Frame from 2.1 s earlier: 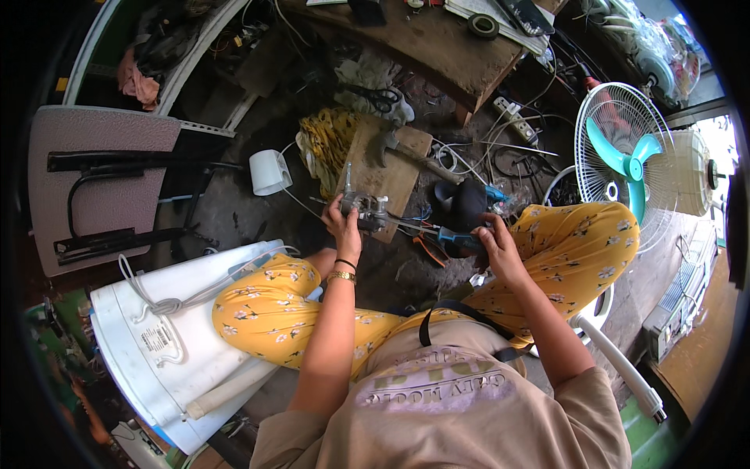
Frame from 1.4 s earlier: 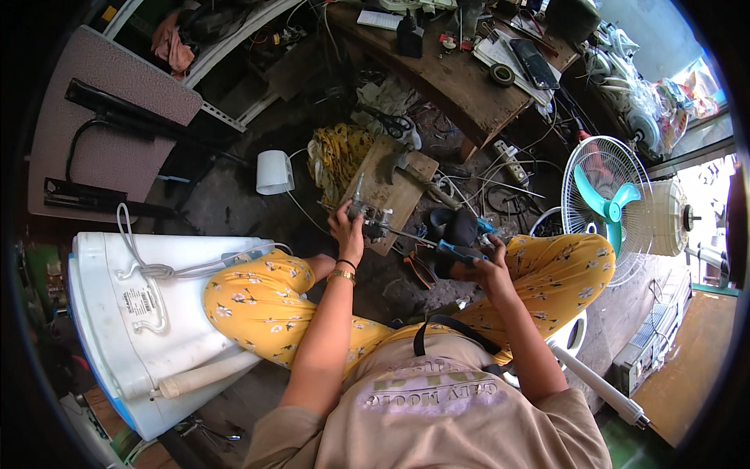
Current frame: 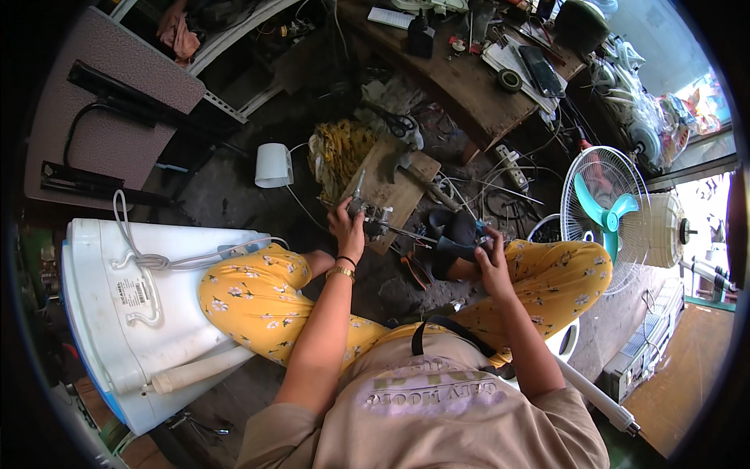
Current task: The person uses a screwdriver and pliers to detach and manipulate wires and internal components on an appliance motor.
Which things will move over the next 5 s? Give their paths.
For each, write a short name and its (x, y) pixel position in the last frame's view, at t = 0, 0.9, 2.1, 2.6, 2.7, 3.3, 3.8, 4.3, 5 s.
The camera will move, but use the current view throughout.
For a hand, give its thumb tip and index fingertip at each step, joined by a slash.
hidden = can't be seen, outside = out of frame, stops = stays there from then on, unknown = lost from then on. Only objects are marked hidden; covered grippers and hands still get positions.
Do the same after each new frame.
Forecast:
metal fan motor: (369, 218) (367, 218) (367, 219) (368, 215) (368, 217) (368, 217) (374, 212) (370, 204) (377, 202)
blue-handled screwdriver: (441, 244) (438, 252) (433, 245) (432, 245) (432, 244) (423, 247) (442, 230) hidden hidden
left hand: (360, 214)/(348, 199) (358, 213)/(348, 198) (360, 215)/(350, 201) (361, 214)/(351, 199) (362, 214)/(352, 200) (361, 214)/(353, 199) (375, 211)/(368, 194) (378, 205)/(349, 207) (379, 200)/(370, 201)
right hand: (478, 246)/(480, 233) (457, 253)/(456, 252) (447, 259)/(455, 245) (445, 254)/(451, 244) (442, 256)/(452, 242) (436, 258)/(432, 246) (457, 239)/(453, 231) (429, 204)/(436, 196) (404, 212)/(402, 213)

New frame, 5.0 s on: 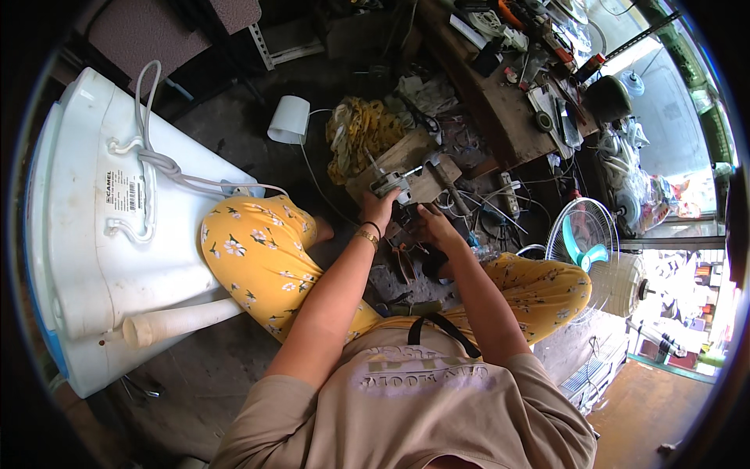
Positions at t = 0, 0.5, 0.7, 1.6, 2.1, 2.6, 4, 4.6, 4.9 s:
metal fan motor: (391, 189) (392, 191) (392, 191) (408, 205) (402, 217) (402, 216) (491, 167) (386, 172) (345, 148)
left hand: (397, 187)/(382, 186) (400, 191)/(386, 191) (400, 190)/(384, 188) (407, 170)/(415, 193) (394, 181)/(411, 205) (394, 174)/(405, 211) (505, 355)/(494, 334) (366, 141)/(393, 158) (319, 122)/(355, 130)
right hand: (418, 204)/(413, 206) (418, 209)/(413, 215) (416, 207)/(411, 212) (420, 242)/(425, 189) (409, 246)/(422, 198) (409, 255)/(424, 177) (476, 185)/(508, 153) (385, 220)/(369, 196) (494, 179)/(522, 126)

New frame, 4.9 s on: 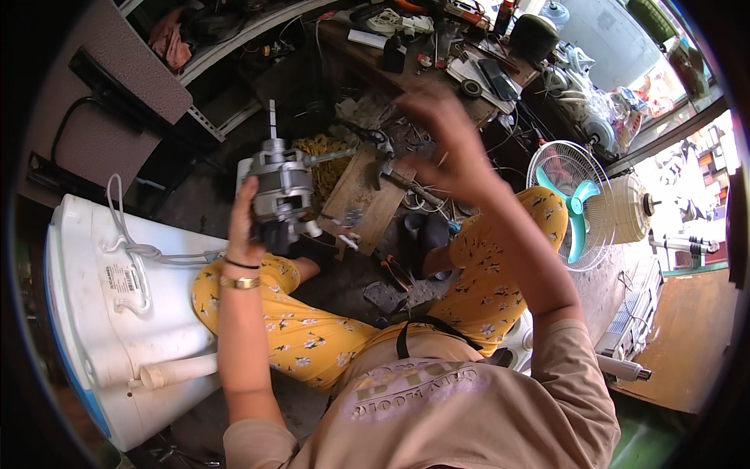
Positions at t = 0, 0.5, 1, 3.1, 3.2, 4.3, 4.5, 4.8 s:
metal fan motor: (281, 190) (213, 189) (214, 187) (221, 178) (220, 177) (252, 178) (245, 183) (240, 186)
white plastic fan neck bracket: hidden hidden hidden (422, 32) (422, 32) (406, 83) (366, 131) (350, 132)
left hand: (250, 177)/(287, 172) (181, 182)/(198, 167) (186, 185)/(204, 167) (196, 182)/(223, 171) (198, 181)/(224, 170) (237, 185)/(242, 161) (230, 196)/(230, 161) (223, 202)/(220, 164)
right hand: (406, 166)/(402, 108) (462, 142)/(461, 131) (545, 196)/(549, 189) (418, 21)/(428, 29) (418, 22)/(426, 28) (385, 118)/(398, 77) (367, 151)/(371, 118) (364, 149)/(358, 113)

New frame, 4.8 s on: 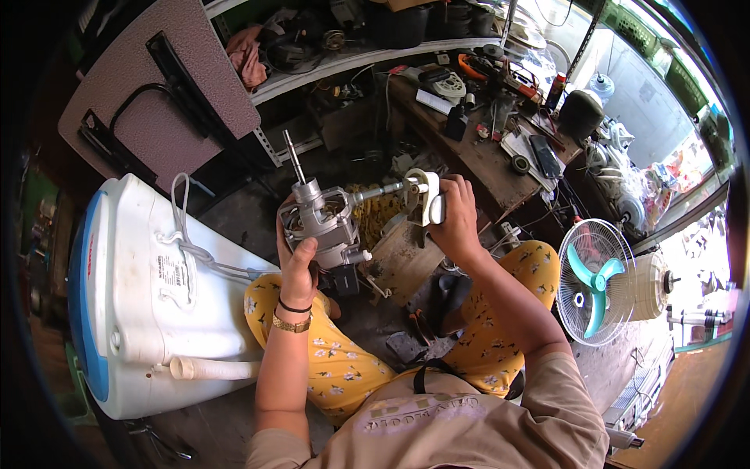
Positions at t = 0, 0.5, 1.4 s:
metal fan motor: (325, 226) (325, 226) (385, 260)
white plastic fan neck bracket: (424, 197) (413, 208) (430, 257)
left hand: (313, 239)/(302, 200) (329, 243)/(303, 196) (378, 248)/(386, 250)
right hand: (431, 214)/(436, 183) (437, 220)/(425, 191) (438, 279)/(440, 251)

